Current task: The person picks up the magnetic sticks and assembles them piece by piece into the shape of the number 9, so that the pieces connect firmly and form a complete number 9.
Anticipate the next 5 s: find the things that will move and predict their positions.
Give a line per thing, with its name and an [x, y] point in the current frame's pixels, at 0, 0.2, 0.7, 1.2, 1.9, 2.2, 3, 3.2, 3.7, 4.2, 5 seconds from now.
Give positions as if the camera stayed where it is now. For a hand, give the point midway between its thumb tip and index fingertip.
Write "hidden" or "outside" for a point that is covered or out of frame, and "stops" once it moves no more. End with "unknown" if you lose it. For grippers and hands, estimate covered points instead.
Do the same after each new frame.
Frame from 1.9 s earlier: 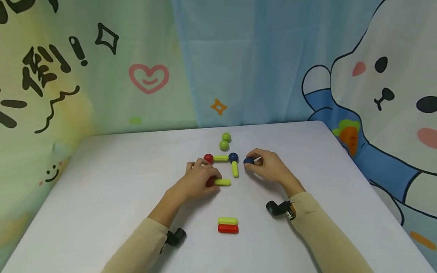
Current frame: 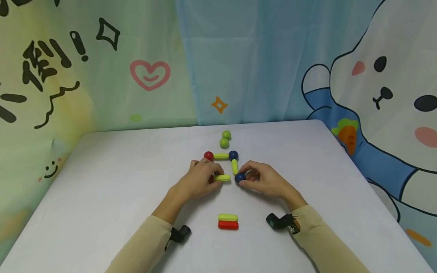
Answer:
left hand: [227, 178] [227, 178] [227, 178] [228, 179] [228, 179] [231, 180] [238, 183] [237, 183] stops
right hand: [245, 178] [244, 178] [242, 178] [241, 177] [241, 177] [241, 177] [243, 166] [243, 164] [240, 165] stops

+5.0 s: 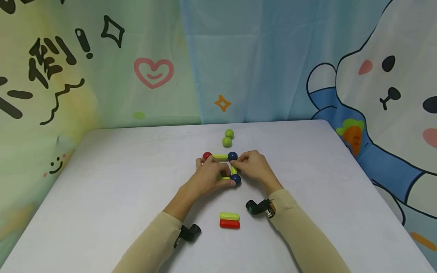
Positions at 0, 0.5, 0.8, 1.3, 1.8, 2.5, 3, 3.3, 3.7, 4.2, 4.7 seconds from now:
left hand: [237, 180] [237, 179] [234, 177] [223, 167] [220, 170] [217, 168] stops
right hand: [240, 163] [240, 163] [239, 163] [240, 163] [242, 163] [241, 162] [240, 168] [237, 171] [237, 174] [231, 181] [230, 189]

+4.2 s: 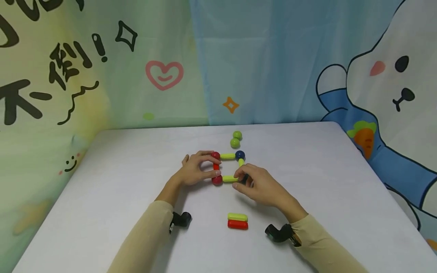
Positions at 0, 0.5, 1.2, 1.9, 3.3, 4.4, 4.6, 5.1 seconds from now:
yellow-green magnetic stick: [238, 217] [238, 217] [238, 217] [238, 217] [242, 210] [245, 195] [248, 193] [250, 192]
right hand: [239, 182] [238, 189] [236, 202] [240, 208] [243, 211] [246, 194] [248, 192] [251, 191]

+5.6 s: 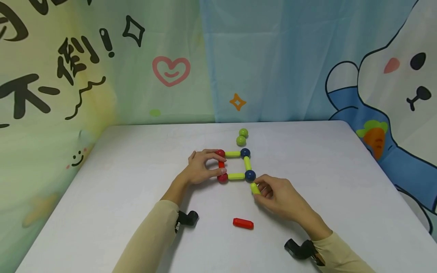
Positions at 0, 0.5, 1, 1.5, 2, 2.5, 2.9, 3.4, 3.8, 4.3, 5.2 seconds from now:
right hand: [259, 190] [260, 189] [256, 188] [255, 187] [256, 185] [261, 175] [260, 164] [253, 151] [249, 145] [243, 139] [243, 142]

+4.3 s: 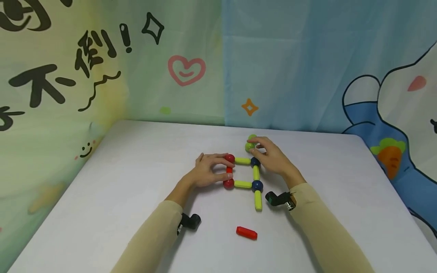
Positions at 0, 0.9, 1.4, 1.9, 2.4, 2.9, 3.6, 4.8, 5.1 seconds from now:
green magnetic ball: [249, 146] [251, 148] [258, 150] [274, 149] [275, 158] [278, 162] [278, 172] [285, 186] [282, 191]
left hand: [238, 170] [238, 170] [238, 170] [238, 172] [236, 167] [236, 173] [251, 188] [264, 200] [265, 200]
right hand: [254, 145] [253, 148] [258, 147] [269, 149] [274, 156] [277, 162] [280, 170] [288, 187] [284, 191]

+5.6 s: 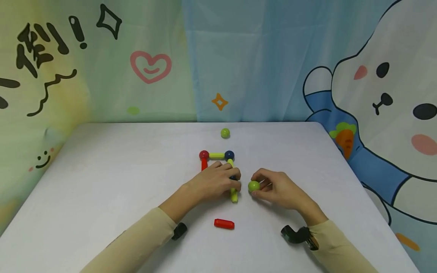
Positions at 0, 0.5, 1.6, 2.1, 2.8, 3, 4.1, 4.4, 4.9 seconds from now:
green magnetic ball: [253, 187] [251, 193] [239, 204] [237, 205] stops
left hand: [240, 189] [240, 189] [239, 187] [240, 187] [237, 186] [237, 186] [240, 153] [239, 149] [235, 141]
right hand: [256, 187] [253, 192] [244, 203] stops

